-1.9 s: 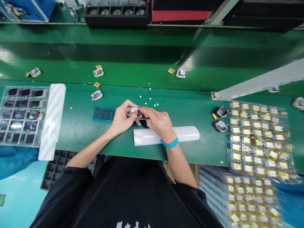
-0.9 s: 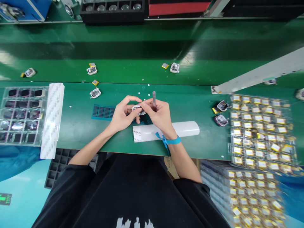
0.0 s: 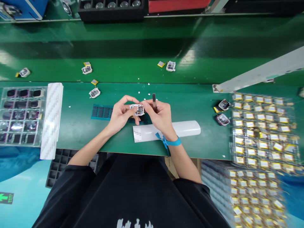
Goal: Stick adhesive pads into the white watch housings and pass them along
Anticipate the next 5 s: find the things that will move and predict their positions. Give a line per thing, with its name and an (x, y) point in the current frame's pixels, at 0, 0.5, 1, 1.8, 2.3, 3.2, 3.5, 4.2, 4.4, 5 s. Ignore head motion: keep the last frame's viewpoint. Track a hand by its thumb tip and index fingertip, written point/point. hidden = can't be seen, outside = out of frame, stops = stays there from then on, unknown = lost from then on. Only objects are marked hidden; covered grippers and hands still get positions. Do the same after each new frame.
white watch housing with battery: (138, 110) (137, 110) (137, 139) (129, 138) (130, 134) (130, 134) (130, 134) (135, 133) (139, 135) (140, 135)
metal tweezers: (154, 103) (152, 103) (173, 121) (153, 126) (153, 127) (154, 125) (153, 124) (164, 129) stops
white glossy label sheet: (167, 130) (167, 130) (167, 130) (161, 133) stops
left hand: (142, 107)/(137, 103) (139, 107)/(136, 104) (137, 140)/(143, 139) (129, 138)/(135, 135) (129, 134)/(134, 130) (129, 134)/(134, 133) (130, 135)/(136, 132) (139, 139)/(141, 129) (143, 143)/(147, 130) (143, 142)/(147, 129)
right hand: (141, 102)/(138, 108) (142, 102)/(138, 109) (175, 112)/(158, 123) (151, 122)/(143, 132) (148, 125)/(141, 129) (150, 122)/(143, 128) (149, 121)/(143, 129) (162, 124)/(149, 128) (160, 127)/(149, 131) (161, 125)/(150, 128)

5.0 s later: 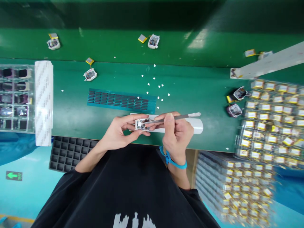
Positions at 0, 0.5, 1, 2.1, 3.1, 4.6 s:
white watch housing with battery: (142, 124) (141, 124) (142, 125) (145, 109) (124, 75) (112, 74)
metal tweezers: (172, 118) (171, 117) (172, 118) (160, 105) (148, 98) (139, 112)
left hand: (144, 132)/(150, 118) (143, 131)/(149, 118) (144, 132)/(149, 119) (140, 110)/(146, 107) (124, 80)/(124, 83) (127, 82)/(118, 88)
right hand: (167, 114)/(153, 117) (165, 113)/(151, 118) (164, 114)/(150, 120) (155, 104)/(148, 103) (144, 96)/(132, 91) (132, 104)/(125, 104)

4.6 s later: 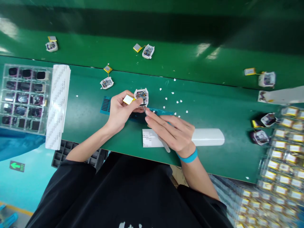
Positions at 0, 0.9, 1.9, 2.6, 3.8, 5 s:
white watch housing with battery: (141, 97) (141, 93) hidden (91, 54) stops
white watch housing with battery: (148, 51) (148, 51) (138, 51) (157, 110) (149, 109) (151, 116)
metal tweezers: (158, 132) (169, 127) (183, 109) (171, 114) (166, 112) (166, 119)
left hand: (148, 99)/(136, 102) (147, 99)/(140, 94) (139, 55)/(134, 45) (163, 108)/(156, 102) (153, 107)/(153, 106) (158, 114)/(156, 116)
right hand: (151, 121)/(143, 121) (161, 119)/(157, 111) (175, 111)/(166, 110) (162, 110)/(159, 108) (158, 110)/(154, 110) (162, 113)/(155, 111)

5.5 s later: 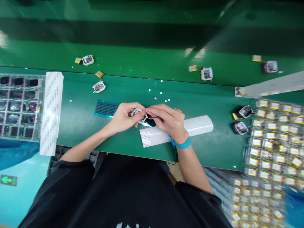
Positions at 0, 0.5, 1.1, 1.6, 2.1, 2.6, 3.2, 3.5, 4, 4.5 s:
white watch housing with battery: (140, 115) (139, 112) (139, 113) (141, 115) (149, 119) (139, 146) (135, 139) (137, 137) (138, 138) (149, 137)
metal tweezers: (155, 118) (166, 103) (152, 121) (156, 114) (167, 108) (168, 132) (165, 132) (168, 129) (171, 128) (177, 136)
white glossy label sheet: (177, 131) (177, 131) (177, 131) (177, 131) (177, 131) (176, 134) (170, 139) (172, 135) stops
left hand: (147, 113)/(147, 115) (143, 111)/(144, 109) (142, 113)/(139, 109) (145, 114)/(139, 116) (152, 120)/(149, 117) (138, 146)/(142, 146) (136, 141)/(140, 139) (139, 139)/(143, 137) (140, 138)/(142, 137) (156, 150)/(157, 133)
right hand: (154, 111)/(144, 111) (164, 101)/(156, 91) (154, 112)/(141, 109) (150, 112)/(142, 110) (149, 114)/(151, 117) (164, 127)/(157, 133) (160, 128)/(153, 131) (162, 125)/(156, 129) (172, 125)/(164, 127) (178, 132)/(163, 135)

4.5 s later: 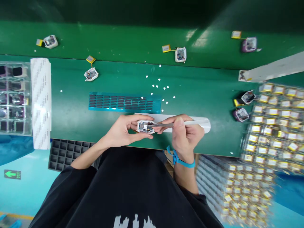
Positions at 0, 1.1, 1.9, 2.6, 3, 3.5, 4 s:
white watch housing with battery: (145, 127) (146, 132) (146, 110) (146, 109) (132, 79) (131, 84) (125, 78)
metal tweezers: (175, 124) (177, 128) (167, 103) (172, 107) (196, 91) (161, 102) (156, 85)
thin black adhesive pad: hidden hidden hidden hidden (164, 58) (139, 79) (136, 83)
left hand: (153, 138)/(154, 122) (149, 135)/(156, 127) (144, 110)/(150, 110) (144, 108)/(150, 109) (129, 81)/(135, 84) (133, 83)/(133, 89) (127, 75)/(126, 77)
right hand: (176, 118)/(161, 123) (169, 124)/(157, 126) (164, 103)/(156, 102) (166, 103)/(158, 100) (186, 88)/(187, 76) (156, 98)/(149, 89) (148, 86)/(141, 84)

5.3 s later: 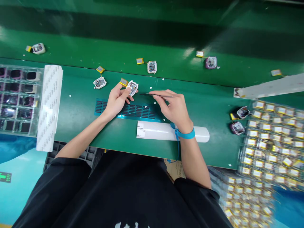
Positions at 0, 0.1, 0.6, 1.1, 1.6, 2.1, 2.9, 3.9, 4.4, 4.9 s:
white watch housing with battery: (132, 87) (132, 87) (133, 88) (131, 86) (129, 83) (130, 84) (135, 87) (141, 95) (140, 95) hidden
metal tweezers: (161, 96) (161, 96) (166, 94) (147, 92) (138, 91) (153, 85) (154, 88) (165, 92) (166, 92) (159, 95)
left hand: (134, 85)/(132, 87) (134, 85)/(132, 87) (133, 86)/(132, 87) (131, 84)/(130, 85) (128, 80)/(127, 84) (129, 82)/(129, 84) (134, 86)/(133, 87) (140, 93)/(137, 95) (140, 93)/(133, 98) unknown
right hand: (154, 96)/(146, 95) (154, 96)/(147, 96) (156, 95)/(151, 102) (145, 94)/(145, 94) (142, 93)/(144, 91) (148, 89)/(146, 92) (148, 93)/(147, 92) (161, 87)/(154, 96) (155, 93)/(150, 97) (152, 95)/(146, 96)

